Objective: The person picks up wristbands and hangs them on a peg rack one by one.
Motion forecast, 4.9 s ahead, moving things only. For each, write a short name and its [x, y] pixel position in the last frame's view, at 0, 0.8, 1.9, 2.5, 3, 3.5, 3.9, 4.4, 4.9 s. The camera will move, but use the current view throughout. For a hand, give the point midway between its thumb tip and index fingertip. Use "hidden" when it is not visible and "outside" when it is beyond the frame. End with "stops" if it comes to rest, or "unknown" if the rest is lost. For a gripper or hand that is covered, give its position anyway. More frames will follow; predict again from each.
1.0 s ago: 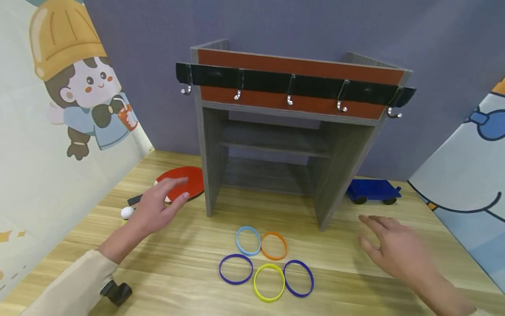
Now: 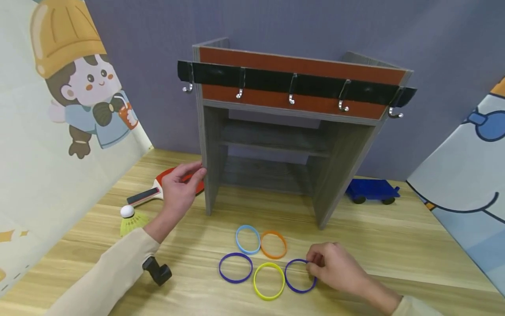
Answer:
dark blue wristband: [300, 276] [318, 226] [267, 158] [226, 130] [195, 106] [199, 103] [199, 107] [189, 107] [189, 107]
right hand: [311, 269] [339, 232] [288, 166] [248, 140] [219, 119] [217, 117] [216, 121] [235, 139] [266, 211]

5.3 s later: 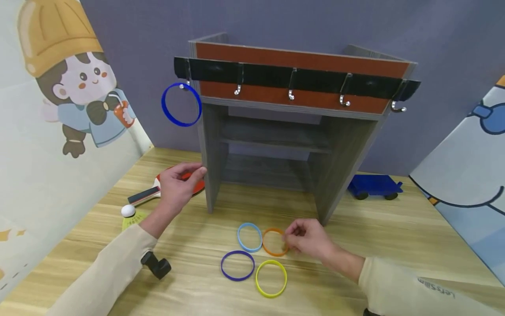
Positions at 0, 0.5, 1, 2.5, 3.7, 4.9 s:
orange wristband: [275, 242] [275, 241] [276, 241] [290, 234] [291, 171] [263, 121]
right hand: [287, 240] [288, 242] [287, 241] [309, 234] [310, 185] [281, 138]

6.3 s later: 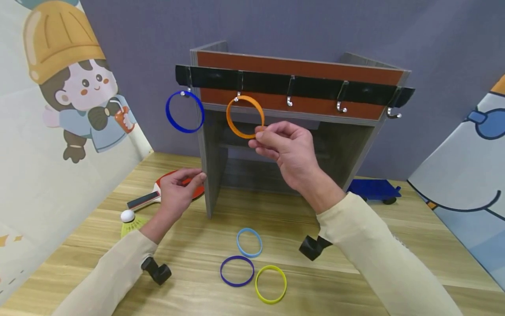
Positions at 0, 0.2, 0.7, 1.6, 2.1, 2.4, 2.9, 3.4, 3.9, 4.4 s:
right hand: [262, 131] [262, 134] [270, 168] [284, 233] [289, 253] [289, 261] [285, 273] [284, 276] [284, 277] [291, 279]

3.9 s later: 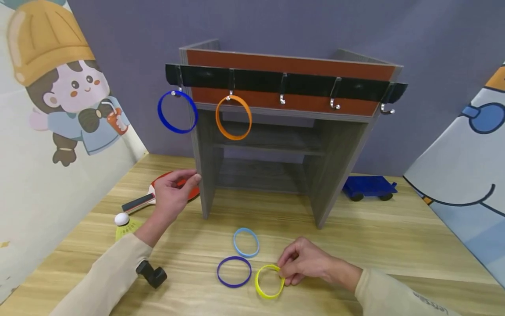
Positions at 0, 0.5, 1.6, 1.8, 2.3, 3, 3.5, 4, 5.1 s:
yellow wristband: [269, 282] [273, 287] [289, 265] [290, 256] [289, 229] [295, 178] [290, 157] [291, 130] [283, 118]
right hand: [281, 277] [288, 278] [311, 263] [312, 257] [313, 235] [315, 194] [309, 171] [307, 149] [298, 137]

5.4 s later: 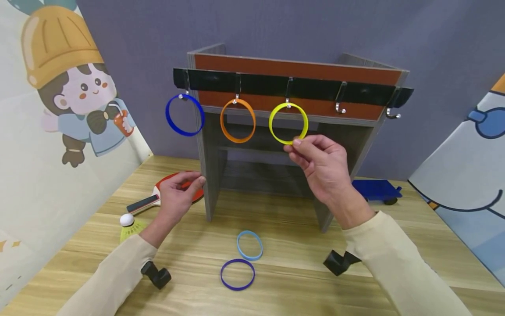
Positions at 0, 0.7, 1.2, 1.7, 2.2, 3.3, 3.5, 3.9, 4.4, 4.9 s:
right hand: [300, 141] [303, 174] [307, 223] [301, 251] [289, 272] [268, 257] [265, 253] [263, 250] [262, 251] [267, 251]

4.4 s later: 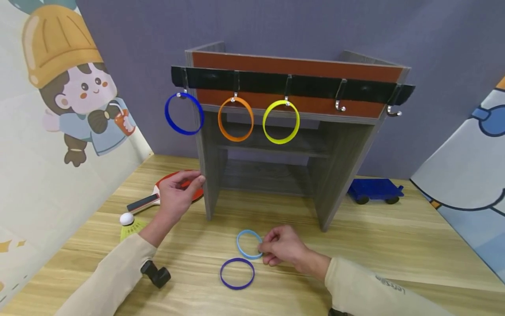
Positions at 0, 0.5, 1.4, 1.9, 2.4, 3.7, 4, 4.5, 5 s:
light blue wristband: [249, 244] [253, 246] [258, 240] [267, 230] [276, 220] [332, 151] [347, 131] [344, 121] [338, 123]
right hand: [262, 250] [267, 250] [273, 245] [284, 237] [295, 227] [350, 165] [361, 149] [359, 138] [353, 141]

